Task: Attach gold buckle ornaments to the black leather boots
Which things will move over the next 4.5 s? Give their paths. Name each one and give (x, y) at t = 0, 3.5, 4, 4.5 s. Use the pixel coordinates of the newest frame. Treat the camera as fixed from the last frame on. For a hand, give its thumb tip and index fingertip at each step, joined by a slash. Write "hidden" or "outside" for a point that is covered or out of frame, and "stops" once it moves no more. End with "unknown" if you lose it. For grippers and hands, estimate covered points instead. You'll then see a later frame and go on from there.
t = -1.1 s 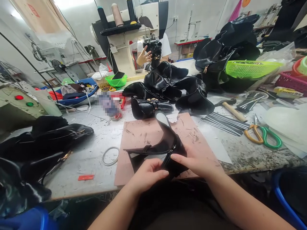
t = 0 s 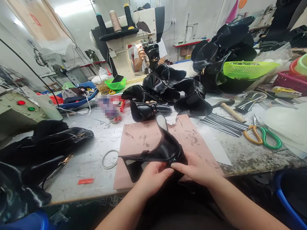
black leather boot upper: (161, 153) (198, 128) stops

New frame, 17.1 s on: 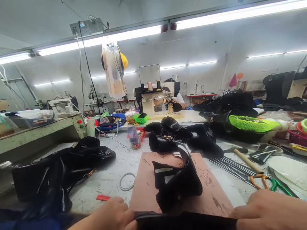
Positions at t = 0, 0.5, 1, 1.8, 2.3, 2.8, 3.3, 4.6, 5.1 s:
black leather boot upper: (178, 180) (178, 180) (178, 180) (178, 180) (178, 180) (178, 180) (178, 180) (179, 163) (169, 170)
black fabric boot lining: (182, 222) (181, 200) (189, 184) (190, 173) (187, 173) (182, 187) (201, 202) (210, 189) hidden
left hand: (132, 218)/(134, 226) outside (171, 198)/(170, 208) (190, 186)/(184, 181) (181, 178)/(179, 178) (165, 162)/(164, 167) (187, 184)/(189, 187) (190, 189)/(192, 185) unknown

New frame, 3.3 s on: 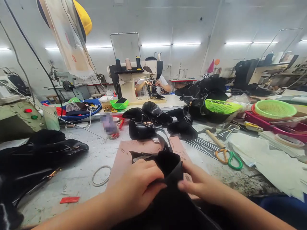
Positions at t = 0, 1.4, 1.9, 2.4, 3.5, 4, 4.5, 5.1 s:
black leather boot upper: (156, 155) (157, 160) (147, 170) (132, 184) (137, 173) (154, 168) (155, 155) (156, 154)
black fabric boot lining: (173, 198) (183, 173) hidden hidden (152, 226) (159, 205) (169, 186) (170, 186)
left hand: (160, 181)/(161, 184) (165, 177)/(167, 172) unknown
right hand: (178, 184)/(170, 166) (183, 156)/(174, 153) (163, 160)/(157, 159) (150, 172)/(141, 166) (158, 162)/(156, 157) (171, 210)/(179, 226) (182, 195)/(178, 201) (179, 183)/(174, 188)

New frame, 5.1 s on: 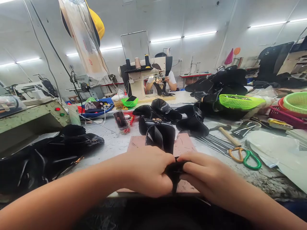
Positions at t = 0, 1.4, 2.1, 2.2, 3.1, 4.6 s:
black leather boot upper: (162, 144) (162, 154) (165, 157) (168, 156) (173, 159) (176, 170)
black fabric boot lining: (175, 172) (170, 170) (173, 162) (171, 161) (178, 161) (191, 163)
left hand: (166, 177)/(165, 177) (159, 170)/(155, 177) (163, 166)/(163, 172) (163, 166)/(164, 172) (167, 165)/(169, 169) (175, 164)/(175, 163)
right hand: (183, 170)/(178, 175) (178, 182)/(160, 168) (183, 180)/(178, 151) (177, 171)/(178, 158) (194, 149)/(186, 158) (203, 175)/(211, 178)

